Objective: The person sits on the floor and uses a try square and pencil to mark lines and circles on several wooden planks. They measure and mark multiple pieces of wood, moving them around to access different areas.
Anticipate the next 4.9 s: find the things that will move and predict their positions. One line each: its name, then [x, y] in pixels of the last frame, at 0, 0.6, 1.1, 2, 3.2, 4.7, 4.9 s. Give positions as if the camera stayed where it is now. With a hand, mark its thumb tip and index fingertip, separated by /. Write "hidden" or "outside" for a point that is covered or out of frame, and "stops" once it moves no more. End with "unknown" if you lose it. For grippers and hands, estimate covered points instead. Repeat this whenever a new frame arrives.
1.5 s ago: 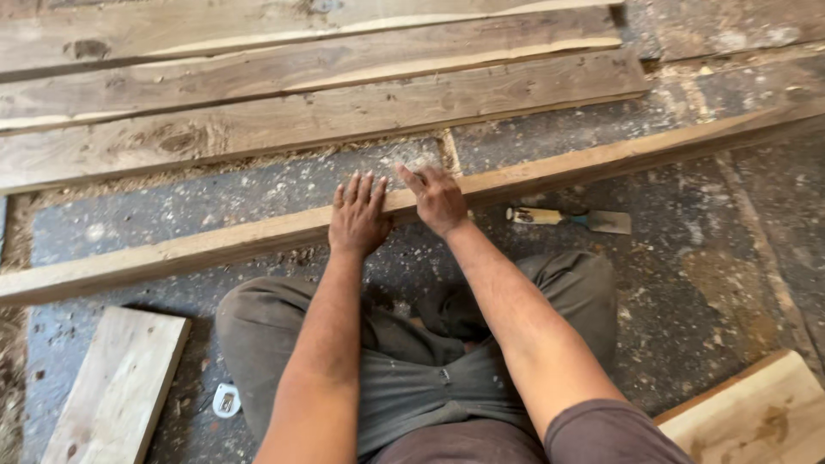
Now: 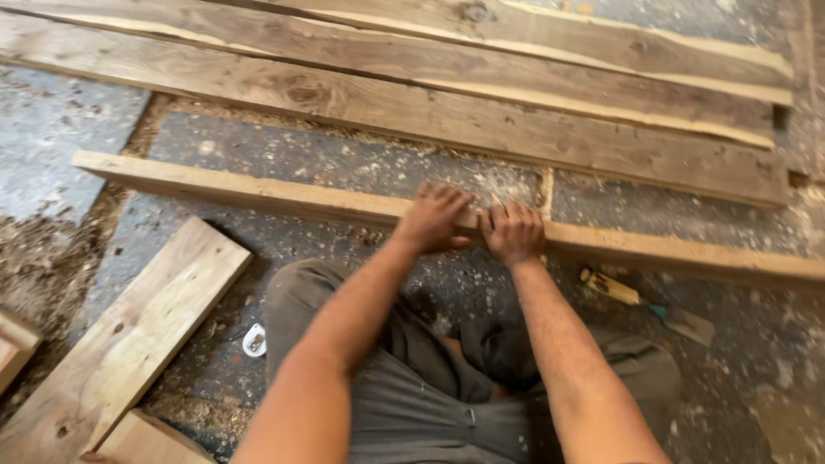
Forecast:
long wooden plank: [496, 232] [527, 242] [514, 241] [535, 226] [521, 223] stops
metal try square: hidden hidden hidden hidden hidden [594, 221] [573, 230]
white pencil: [496, 202] [643, 226] [662, 228] [569, 284] [397, 268] [609, 282] [587, 281]
left hand: [469, 245]/[469, 193] [414, 234]/[391, 212] [416, 229]/[404, 208] [423, 220]/[424, 172] [306, 310]/[304, 294] [556, 205]/[553, 170] [540, 245]/[555, 195]
right hand: [480, 214]/[495, 216] [601, 269]/[634, 227] [612, 265]/[650, 250] [551, 292]/[555, 281] [382, 285]/[377, 266] [576, 275]/[599, 257] [558, 271]/[585, 256]

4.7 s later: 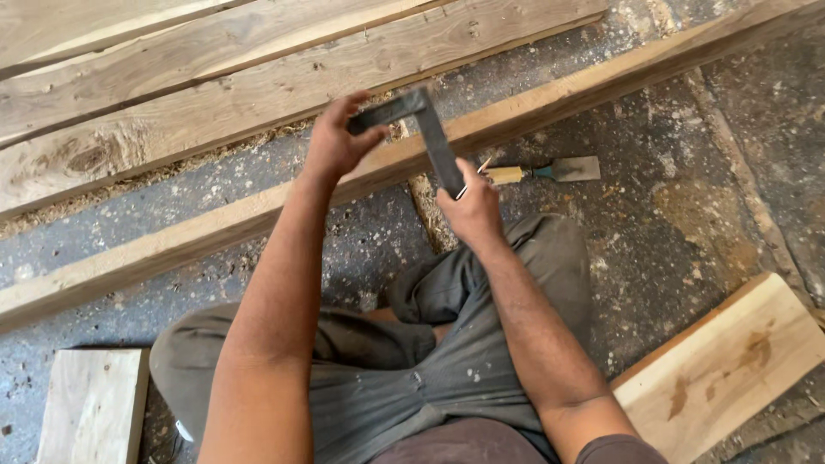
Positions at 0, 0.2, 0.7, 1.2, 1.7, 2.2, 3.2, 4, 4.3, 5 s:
long wooden plank: [400, 157] [400, 157] [400, 157] [400, 157] [400, 157] [400, 157] [400, 157] [397, 161] [378, 164] [374, 163]
metal try square: [429, 129] [422, 146] [424, 167] [424, 164] [426, 163] [432, 166] [432, 162] [414, 166] [382, 169] [384, 173]
white pencil: [473, 178] [458, 186] [453, 136] [443, 148] [434, 142] [447, 153] [457, 162] [494, 88] [470, 94] [461, 94]
left hand: [385, 134]/[367, 99] [401, 178]/[389, 121] [393, 173]/[389, 137] [394, 171]/[389, 134] [391, 170]/[388, 133] [403, 170]/[396, 134] [403, 166]/[394, 132] [386, 177]/[380, 144] [361, 177]/[355, 146] [363, 181]/[357, 152]
right hand: [441, 189]/[454, 160] [428, 193]/[446, 164] [440, 128]/[443, 127] [439, 148]/[437, 141] [432, 135]/[435, 137] [448, 152]/[447, 143] [460, 164]/[460, 165] [501, 133]/[498, 105] [479, 146]/[473, 120] [468, 146]/[465, 120]

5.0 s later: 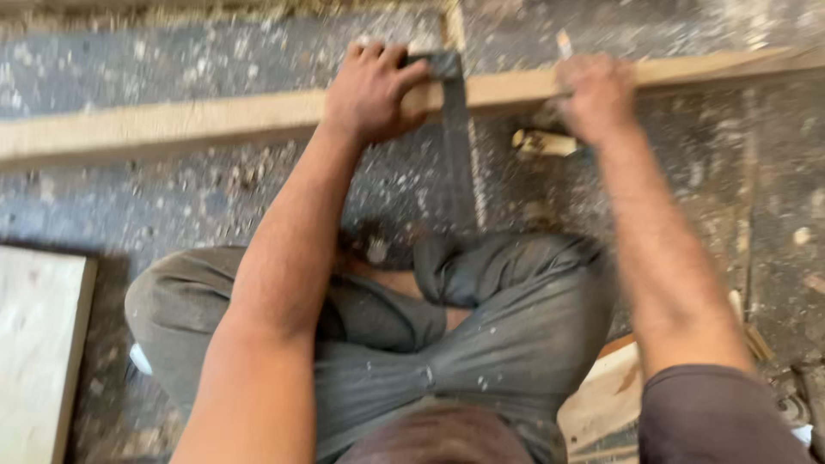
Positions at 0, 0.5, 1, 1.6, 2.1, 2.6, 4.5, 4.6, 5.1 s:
long wooden plank: [432, 101] [455, 105] [472, 104] [472, 104] [472, 104] [472, 104] [399, 114] [333, 123] [311, 108]
metal try square: [454, 122] [426, 146] [488, 134] [492, 133] [492, 133] [498, 130] [420, 141] [334, 145] [346, 151]
white pencil: [565, 49] [535, 62] [548, 121] [530, 117] [522, 111] [548, 116] hidden hidden [502, 78]
left hand: [425, 124]/[428, 85] [394, 132]/[396, 90] [457, 134]/[458, 87] [458, 128]/[462, 79] [459, 124]/[464, 77] [470, 129]/[469, 81] [359, 124]/[377, 94] [287, 125]/[304, 96] [313, 135]/[308, 93]
right hand: [546, 114]/[556, 83] [510, 118]/[526, 74] [546, 123]/[555, 113] [531, 133]/[534, 122] [524, 117]/[525, 106] [545, 117]/[549, 104] unknown

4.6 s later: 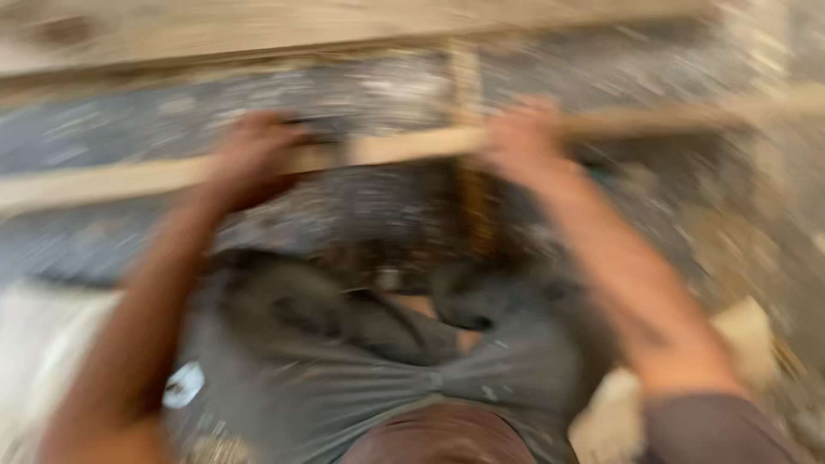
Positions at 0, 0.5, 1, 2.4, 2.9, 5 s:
long wooden plank: [335, 155] [244, 150] [235, 137] stops
metal try square: [338, 174] [338, 181] [572, 106] [637, 109] [423, 101] [680, 98]
white pencil: hidden [492, 103] [647, 133] [685, 142] [474, 117] hidden
left hand: [292, 159]/[307, 131] [316, 169]/[310, 130] [570, 65]/[575, 51] [623, 105]/[649, 63] [383, 107]/[397, 84] [610, 124]/[649, 83]
right hand: [495, 149]/[490, 135] [478, 147]/[489, 117] [591, 164]/[638, 133] [640, 162]/[669, 146] [440, 161]/[462, 124] unknown

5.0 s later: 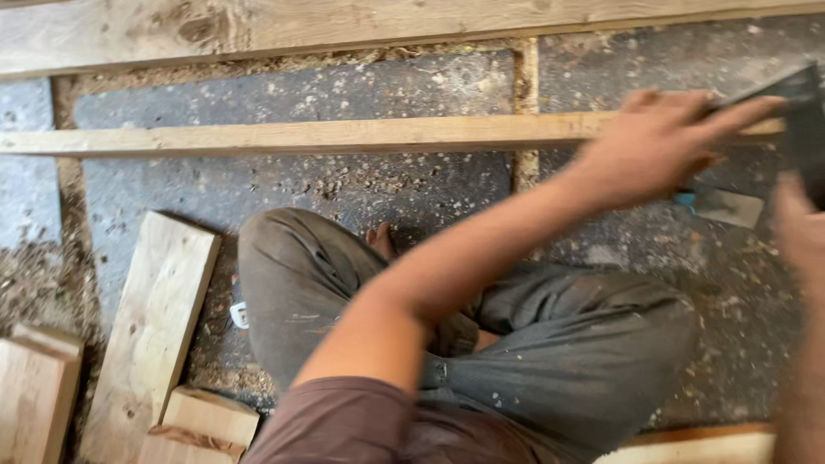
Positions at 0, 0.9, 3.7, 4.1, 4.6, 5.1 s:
long wooden plank: [309, 137] [418, 97] [444, 110] [465, 109] [508, 79] [505, 121]
metal try square: [802, 122] [518, 261] stops
short pale board with knots: [148, 335] hidden [181, 336] [196, 347] [214, 289] [248, 218]
short board with orange bark edge: [696, 449] outside hidden hidden hidden hidden
left hand: [695, 143]/[751, 99] [474, 165]/[470, 141] [229, 371]/[189, 338] [174, 316]/[157, 320] [174, 270]/[163, 276] [176, 308]/[156, 316]

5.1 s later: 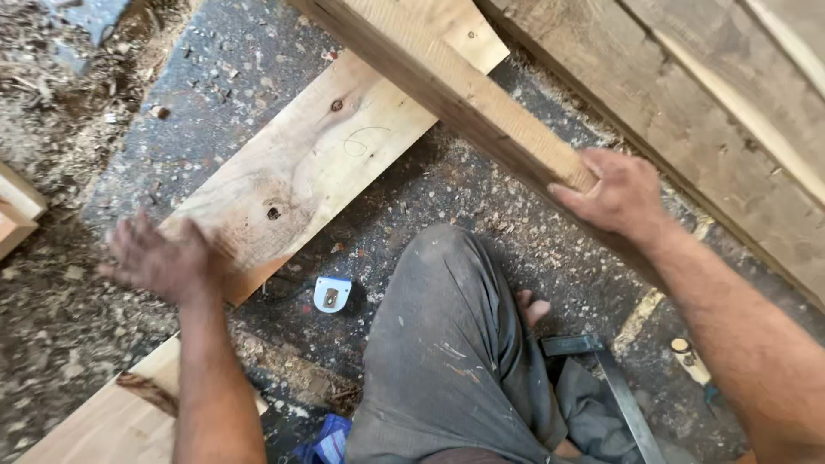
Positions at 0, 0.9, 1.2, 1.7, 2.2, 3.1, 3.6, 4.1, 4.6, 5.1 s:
long wooden plank: [644, 245] [641, 231] [641, 231] [641, 231] [641, 231] [674, 269] [695, 282] [642, 337] [646, 370] [666, 407]
metal try square: [610, 376] [613, 382] [608, 353] outside outside outside outside outside hidden hidden
white pencil: hidden hidden hidden hidden hidden hidden outside [803, 459] outside hidden
wide chisel with pale handle: [703, 380] [703, 380] [703, 380] [703, 380] [703, 380] outside outside outside outside outside
short pale board with knots: [322, 148] [312, 122] stops
left hand: [193, 216]/[153, 208] [385, 281]/[378, 248] outside outside unknown
right hand: [558, 189]/[574, 168] [573, 396]/[595, 377] [632, 382]/[637, 374] outside outside outside [746, 370]/[821, 351] [696, 403]/[710, 392] outside outside

